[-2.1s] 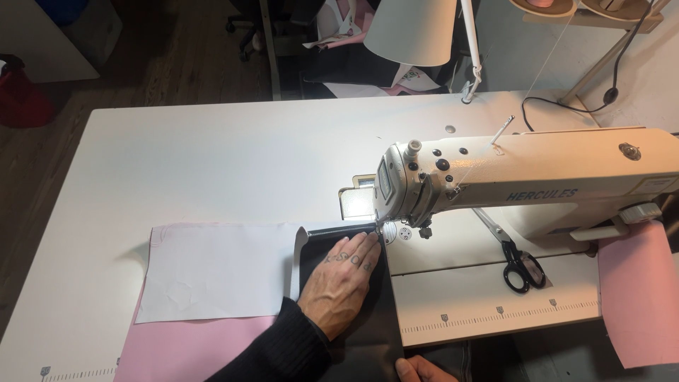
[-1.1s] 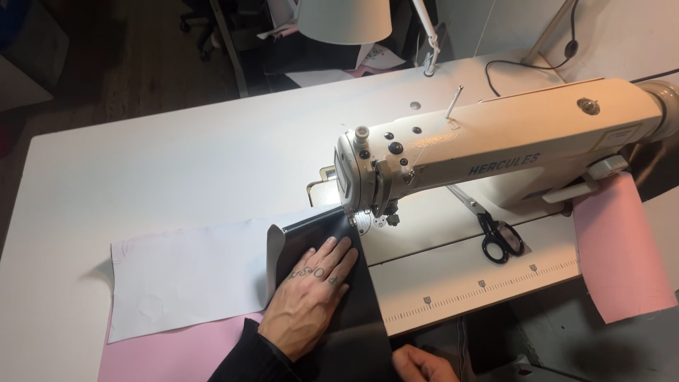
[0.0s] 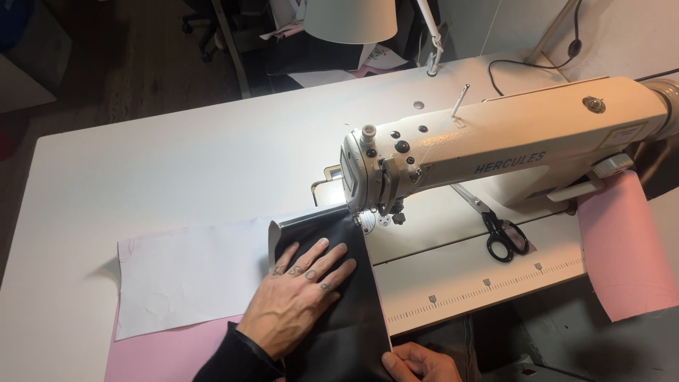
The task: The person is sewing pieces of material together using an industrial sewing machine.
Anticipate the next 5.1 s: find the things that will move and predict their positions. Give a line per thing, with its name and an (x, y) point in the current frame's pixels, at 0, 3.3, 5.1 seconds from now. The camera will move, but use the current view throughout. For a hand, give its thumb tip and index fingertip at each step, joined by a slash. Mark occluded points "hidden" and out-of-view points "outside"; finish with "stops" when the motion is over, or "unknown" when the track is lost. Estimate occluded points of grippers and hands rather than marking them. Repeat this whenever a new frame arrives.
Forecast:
black, pink and white vinyl workpiece: (284, 320) (289, 287) (288, 278)
left hand: (338, 298)/(351, 262) (336, 270)/(346, 235) (329, 253)/(341, 220)
right hand: (389, 354)/(387, 358) (400, 364)/(397, 369) (409, 348)/(403, 355)

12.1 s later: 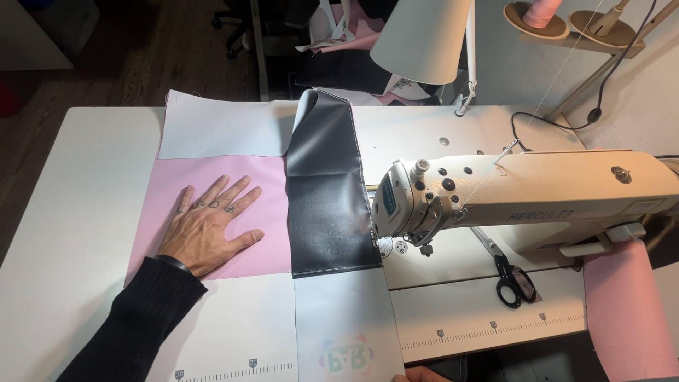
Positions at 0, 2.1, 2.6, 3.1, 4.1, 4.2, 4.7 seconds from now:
black, pink and white vinyl workpiece: (295, 207) (299, 208) (279, 239) (250, 289) (261, 263) stops
left hand: (262, 237)/(259, 191) (263, 254)/(250, 203) (253, 281)/(236, 228) unknown

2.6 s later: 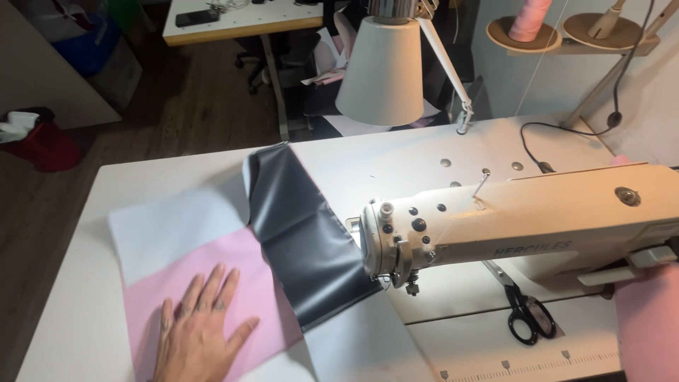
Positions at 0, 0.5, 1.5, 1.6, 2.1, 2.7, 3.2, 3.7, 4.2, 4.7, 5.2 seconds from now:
black, pink and white vinyl workpiece: (276, 274) (258, 322) (249, 306) (247, 304) (247, 304) (243, 297) (245, 291) (241, 296) stops

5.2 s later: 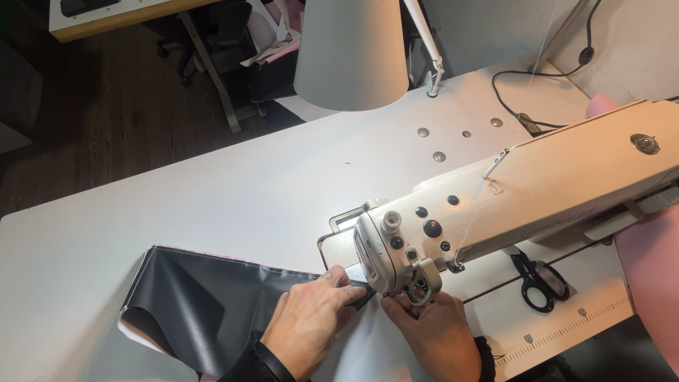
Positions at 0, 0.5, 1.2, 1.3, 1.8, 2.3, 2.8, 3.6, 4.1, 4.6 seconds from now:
black, pink and white vinyl workpiece: (242, 337) (250, 333) (248, 335) (247, 337) (246, 343) (249, 342) (246, 344) (244, 344) (244, 346) (253, 347)
left hand: (343, 311)/(362, 294) (357, 311)/(370, 294) (356, 304)/(364, 294) (357, 300)/(362, 295) (370, 314)/(365, 298) (363, 307)/(366, 288) (358, 291)/(352, 294) (357, 300)/(361, 290) (355, 297)/(365, 297) (369, 300)/(376, 292)
right hand: (384, 299)/(397, 313) (393, 300)/(397, 297) (393, 296)/(398, 289) (394, 298)/(399, 291) (384, 297)/(381, 281) (384, 298)/(388, 284) (379, 305)/(374, 281) (387, 297)/(368, 278) (400, 317)/(400, 295) (407, 320)/(399, 295)

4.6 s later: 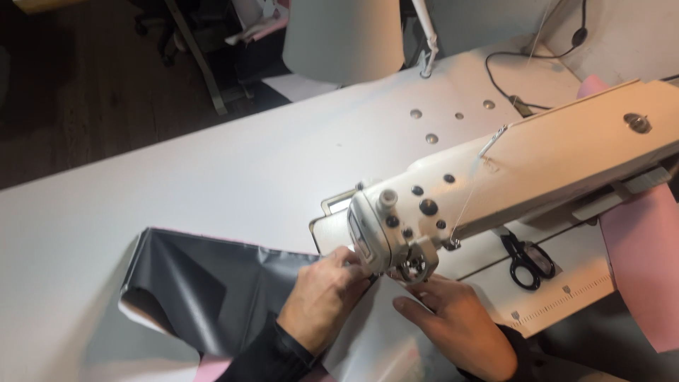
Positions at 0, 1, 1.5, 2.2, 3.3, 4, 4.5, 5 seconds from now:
left hand: (364, 279)/(370, 272) (355, 277)/(363, 273) (353, 277)/(359, 272) (351, 284)/(357, 274) (337, 292)/(355, 282) (334, 289)/(355, 275) (334, 286)/(360, 276) (329, 291)/(359, 279)
right hand: (400, 298)/(392, 275) (396, 300)/(387, 283) (383, 307)/(376, 279) (376, 306)/(369, 275) (376, 310)/(371, 274) (393, 367)/(388, 324) (396, 365)/(385, 318) (397, 307)/(370, 270)

